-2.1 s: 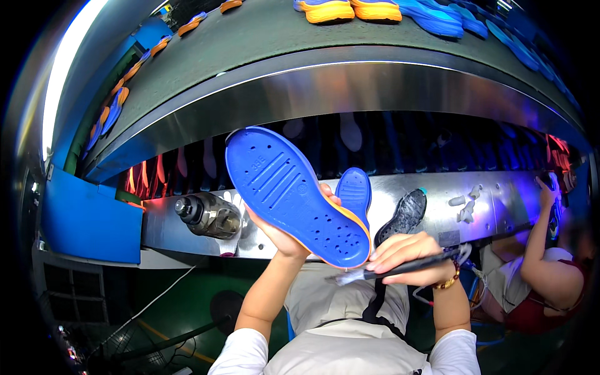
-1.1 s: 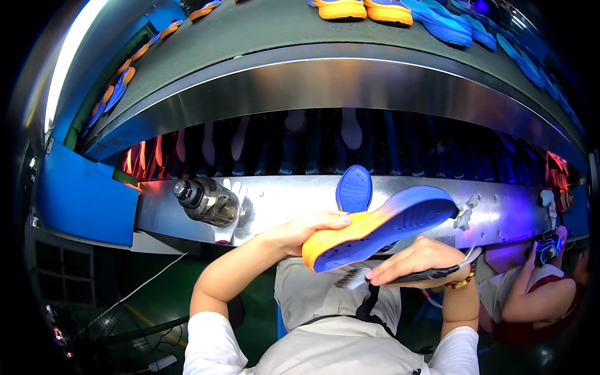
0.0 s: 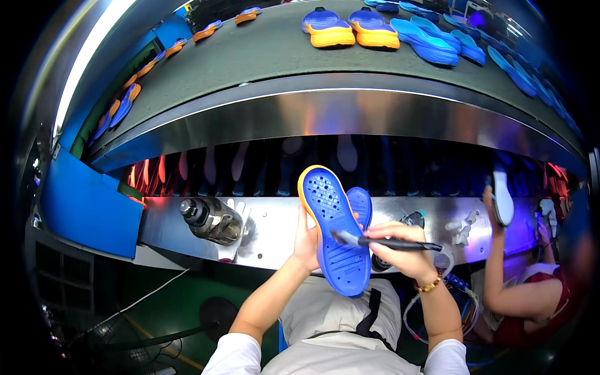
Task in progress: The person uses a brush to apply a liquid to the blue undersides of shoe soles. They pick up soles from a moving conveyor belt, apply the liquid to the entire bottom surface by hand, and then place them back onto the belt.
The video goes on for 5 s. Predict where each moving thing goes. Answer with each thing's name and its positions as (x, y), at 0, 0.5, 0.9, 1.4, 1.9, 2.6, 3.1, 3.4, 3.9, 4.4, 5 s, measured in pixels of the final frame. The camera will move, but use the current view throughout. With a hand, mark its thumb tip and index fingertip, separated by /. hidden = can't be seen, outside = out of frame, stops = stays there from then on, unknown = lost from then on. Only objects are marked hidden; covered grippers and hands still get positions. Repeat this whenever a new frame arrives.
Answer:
black-handled brush with tube: (386, 243) (372, 267) (390, 287) (380, 266) (379, 285) (417, 291) (422, 229) (408, 267) (426, 244) (433, 247) (391, 233)
blue and orange shoe sole: (335, 230) (326, 228) (312, 212) (334, 183) (359, 185) (365, 260) (362, 240) (337, 224) (136, 91) stops
blue and orange shoe sole: (327, 28) (327, 28) (327, 28) (327, 28) (327, 28) (327, 28) (327, 28) (327, 28) (327, 28) (295, 43) (349, 237)
left hand: (297, 204)/(347, 202) (284, 206)/(344, 199) (261, 191)/(324, 181) (295, 211)/(329, 189) (303, 196)/(347, 188) (347, 244)/(354, 255) (330, 232)/(358, 236) (282, 227)/(313, 211) (217, 54)/(235, 52) (283, 61)/(272, 52) (314, 230)/(362, 231)
right hand: (372, 248)/(370, 235) (360, 273)/(357, 262) (379, 298)/(373, 288) (372, 272)/(370, 259) (366, 291)/(361, 281) (404, 291)/(393, 288) (411, 232)/(406, 222) (405, 272)/(397, 265) (432, 242)/(425, 235) (431, 249)/(430, 238) (393, 234)/(388, 226)

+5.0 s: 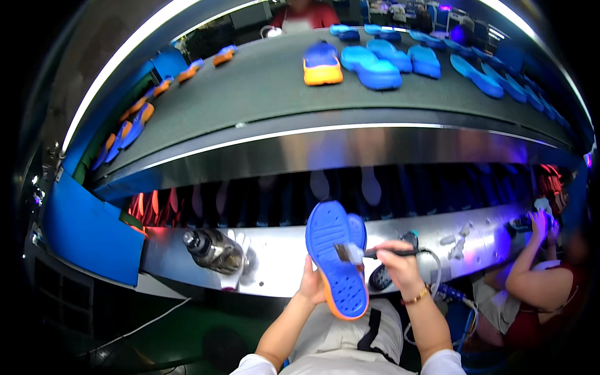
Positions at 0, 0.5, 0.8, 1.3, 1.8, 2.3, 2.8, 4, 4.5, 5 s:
black-handled brush with tube: (377, 253) (370, 301) (375, 256) (390, 265) (403, 287) (394, 265) (413, 294) (383, 279) (405, 284) (401, 271)
blue and orange shoe sole: (337, 260) (324, 252) (346, 262) (323, 236) (315, 226) (359, 197) (386, 251) (346, 255) (336, 248) (365, 215)
left hand: (304, 256)/(350, 254) (289, 246)/(335, 240) (305, 249)/(354, 242) (275, 242)/(340, 224) (257, 232)/(326, 209) (306, 240)/(350, 214) (354, 249)/(372, 248) (302, 231)/(348, 223) (281, 226)/(334, 208) (327, 248)/(360, 220)
right hand: (379, 254)/(374, 247) (353, 298)/(348, 290) (360, 263)/(357, 250) (374, 271)/(372, 261) (392, 298)/(386, 286) (389, 274)/(385, 259) (403, 305)/(393, 299) (373, 283)/(371, 275) (394, 292)/(391, 281) (398, 281)/(394, 267)

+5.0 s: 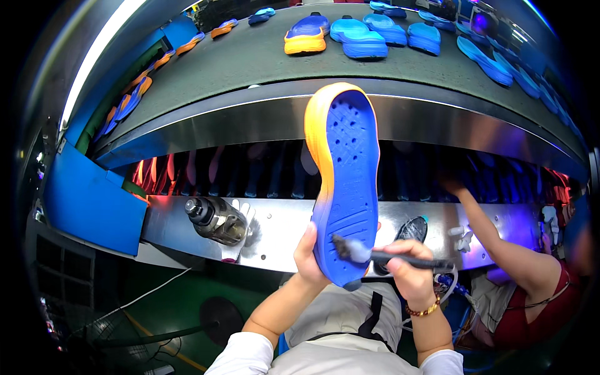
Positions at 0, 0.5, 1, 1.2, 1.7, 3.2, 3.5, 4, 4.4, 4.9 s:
black-handled brush with tube: (390, 257) (397, 259) (403, 276) (416, 276) (429, 262) (429, 251) (429, 246) (426, 244) (405, 226) (392, 285)
blue and orange shoe sole: (344, 186) (355, 167) (398, 218) (396, 239) (378, 234) (146, 82) stops
blue and orange shoe sole: (307, 34) (307, 34) (307, 34) (307, 34) (307, 34) (299, 26) (264, 79) (326, 239) (366, 240) (345, 225)
left hand: (305, 221)/(348, 193) (309, 189)/(354, 171) (362, 204)/(386, 209) (374, 220)/(392, 229) (353, 223)/(375, 225) (275, 62)/(264, 44) (184, 113)/(197, 100) (315, 243)/(339, 237) (326, 219)/(380, 220) (303, 210)/(354, 213)
right hand: (386, 268)/(383, 252) (384, 268)/(381, 256) (393, 281)/(383, 272) (410, 283)/(395, 280) (419, 274)/(409, 260) (432, 249)/(424, 241) (431, 241)/(422, 235) (422, 246)/(418, 234) (398, 228)/(395, 217) (379, 290)/(372, 280)

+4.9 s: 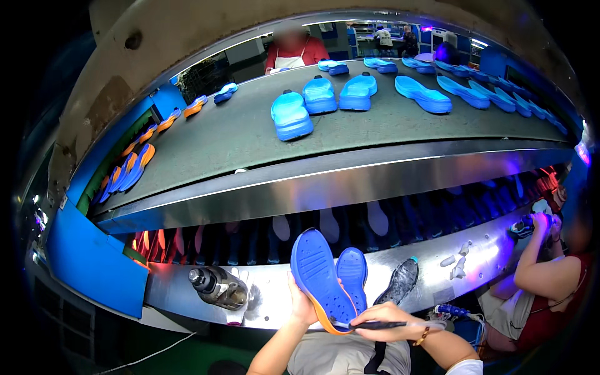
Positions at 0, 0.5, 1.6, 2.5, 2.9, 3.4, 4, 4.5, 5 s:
black-handled brush with tube: (373, 325) (388, 275) (393, 314) (406, 310) (402, 284) (406, 303) (405, 293) (417, 322) (418, 314)
blue and orange shoe sole: (322, 281) (348, 289) (347, 283) (324, 257) (326, 253) (328, 256) (386, 250) (392, 277) (384, 288)
left hand: (285, 273)/(331, 269) (309, 273)/(360, 272) (303, 276)/(353, 265) (272, 261)/(334, 239) (279, 254)/(337, 237) (275, 256)/(337, 241) (342, 278)/(362, 257) (359, 281)/(376, 277) (355, 279)/(373, 282)
right hand: (362, 332)/(354, 324) (375, 279)/(370, 270) (381, 324)/(372, 316) (395, 321)/(389, 311) (391, 298)/(386, 287) (393, 318)/(386, 309) (393, 303)/(386, 294) (404, 335)/(393, 328) (414, 318)/(401, 316)

